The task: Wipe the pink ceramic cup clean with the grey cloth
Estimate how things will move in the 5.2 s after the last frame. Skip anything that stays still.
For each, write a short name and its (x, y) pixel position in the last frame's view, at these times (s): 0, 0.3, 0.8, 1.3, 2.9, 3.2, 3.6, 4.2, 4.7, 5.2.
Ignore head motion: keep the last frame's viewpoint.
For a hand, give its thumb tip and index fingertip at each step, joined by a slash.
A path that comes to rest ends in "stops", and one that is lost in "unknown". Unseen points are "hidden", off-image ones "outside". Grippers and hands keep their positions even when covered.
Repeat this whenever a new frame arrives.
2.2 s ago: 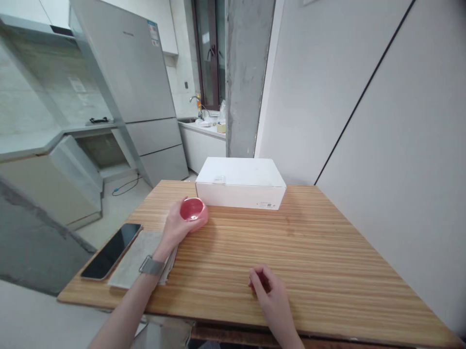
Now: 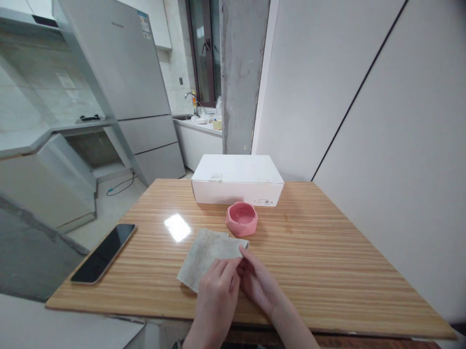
grey folded cloth: (210, 256) (212, 257) (190, 252) (194, 252) hidden (291, 234) (270, 210) (254, 204) (247, 208) (246, 204)
left hand: (234, 270)/(246, 261) (201, 251)/(206, 242) (162, 232)/(162, 223) (218, 266)/(227, 260) (242, 245)/(231, 214) (250, 235)/(232, 198) (254, 230)/(241, 203) (237, 205)/(248, 205) (235, 204)/(243, 203) (233, 202)/(243, 201)
right hand: (240, 245)/(231, 254) (236, 258)/(232, 250) (222, 290)/(207, 271) (222, 296)/(205, 277) unknown

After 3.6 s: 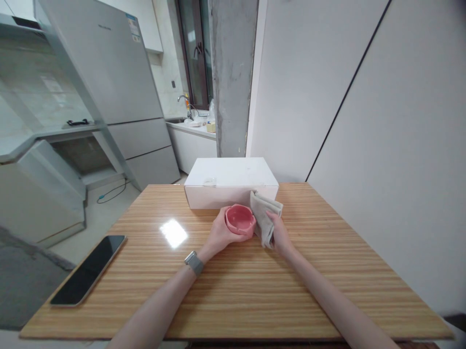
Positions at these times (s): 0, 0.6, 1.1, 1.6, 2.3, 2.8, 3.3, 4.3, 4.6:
pink faceted ceramic cup: (240, 221) (242, 229) (235, 231) (233, 228) (232, 232) (237, 239) (232, 224) (236, 243) (233, 225)
grey folded cloth: (265, 215) (248, 215) (241, 217) (241, 212) (241, 215) (244, 220) (245, 214) (243, 223) (248, 214)
left hand: (250, 235)/(236, 208) (232, 209)/(244, 209) (230, 209)/(239, 207) (228, 207)/(239, 206) (232, 212)/(238, 213) (228, 211)/(243, 226) (237, 219)/(239, 208) (235, 218)/(242, 225) (236, 217)/(240, 210)
right hand: (265, 210)/(258, 205) (254, 223)/(242, 209) (243, 229)/(234, 215) (240, 224)/(228, 222) (237, 229)/(228, 225) (244, 230)/(236, 242) (241, 228)/(233, 228) (241, 233)/(240, 247) (240, 226)/(233, 232)

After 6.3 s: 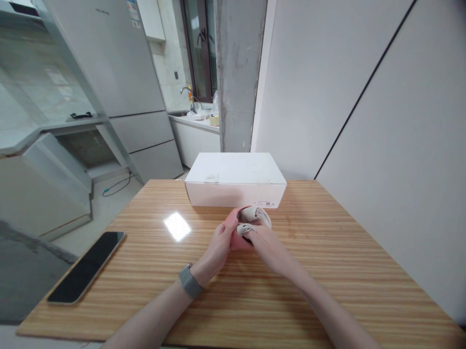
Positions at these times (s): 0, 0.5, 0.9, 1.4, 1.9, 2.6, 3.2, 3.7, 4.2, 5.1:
pink faceted ceramic cup: (238, 234) (240, 227) (238, 252) (238, 224) (239, 244) (243, 231) (237, 242) (241, 235) (245, 233) (250, 237)
grey folded cloth: (252, 219) (257, 215) (249, 230) (254, 212) (256, 214) (258, 217) (249, 225) (257, 220) (276, 215) (259, 211)
left hand: (241, 218)/(248, 211) (237, 216)/(246, 208) (235, 217)/(250, 223) (235, 214)/(248, 207) (231, 214)/(249, 219) (236, 219)/(251, 215) (231, 214)/(248, 221) (239, 219)/(251, 208) (230, 213)/(246, 214) (230, 217)/(253, 226)
right hand: (244, 228)/(244, 244) (250, 227)/(246, 241) (245, 240)/(255, 257) (248, 224)/(243, 238) unknown

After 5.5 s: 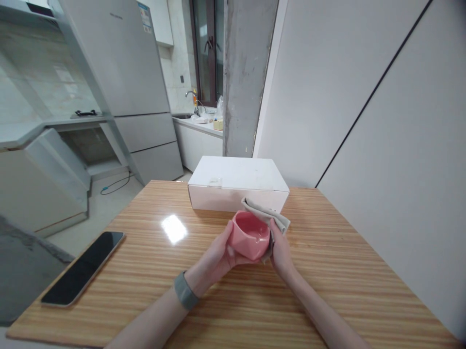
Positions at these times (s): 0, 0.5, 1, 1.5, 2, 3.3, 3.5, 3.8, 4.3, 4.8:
pink faceted ceramic cup: (250, 235) (248, 239) (252, 239) (244, 233) (250, 237) (249, 237) (249, 237) (242, 227) (251, 233) (247, 236)
left hand: (233, 222)/(251, 224) (230, 221)/(256, 233) (235, 225)/(251, 226) (242, 234)/(238, 212) (233, 226)/(250, 223) (235, 228)/(250, 223) (236, 231)/(245, 220) (247, 238)/(228, 207) (238, 232)/(239, 214) (242, 243)/(241, 214)

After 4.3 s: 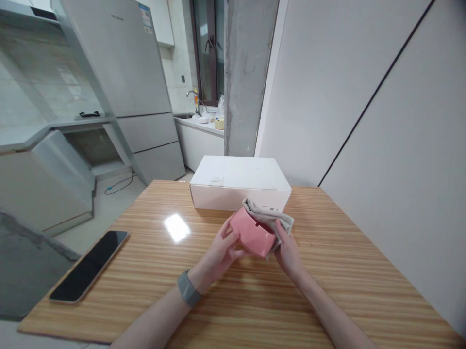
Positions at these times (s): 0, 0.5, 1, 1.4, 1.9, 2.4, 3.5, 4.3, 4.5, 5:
left hand: (239, 231)/(240, 214) (244, 243)/(243, 214) (253, 257)/(233, 205) (235, 226)/(245, 214) (239, 232)/(240, 214) (237, 223)/(233, 209) (240, 226)/(245, 212) (233, 227)/(248, 219) (245, 238)/(234, 208) (233, 220)/(249, 216)
right hand: (275, 217)/(264, 213) (269, 217)/(254, 214) (271, 222)/(262, 212) (272, 219)/(263, 211) (267, 222)/(260, 209) (268, 221)/(261, 207) (266, 221)/(259, 209) (271, 220)/(259, 211) (271, 220)/(260, 212) (274, 217)/(260, 210)

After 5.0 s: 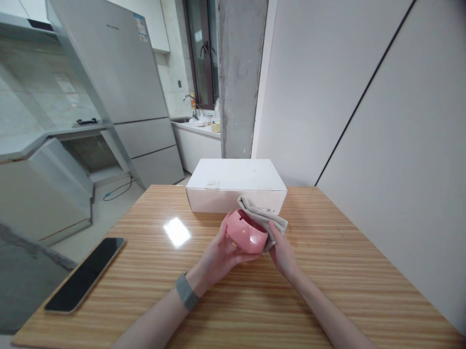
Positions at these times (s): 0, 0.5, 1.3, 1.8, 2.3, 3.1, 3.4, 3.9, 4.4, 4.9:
left hand: (229, 222)/(246, 217) (239, 238)/(235, 215) (234, 233)/(250, 225) (247, 244)/(229, 209) (230, 224)/(233, 210) (251, 251)/(231, 209) (233, 227)/(232, 210) (235, 233)/(243, 220) (241, 236)/(229, 210) (230, 224)/(248, 219)

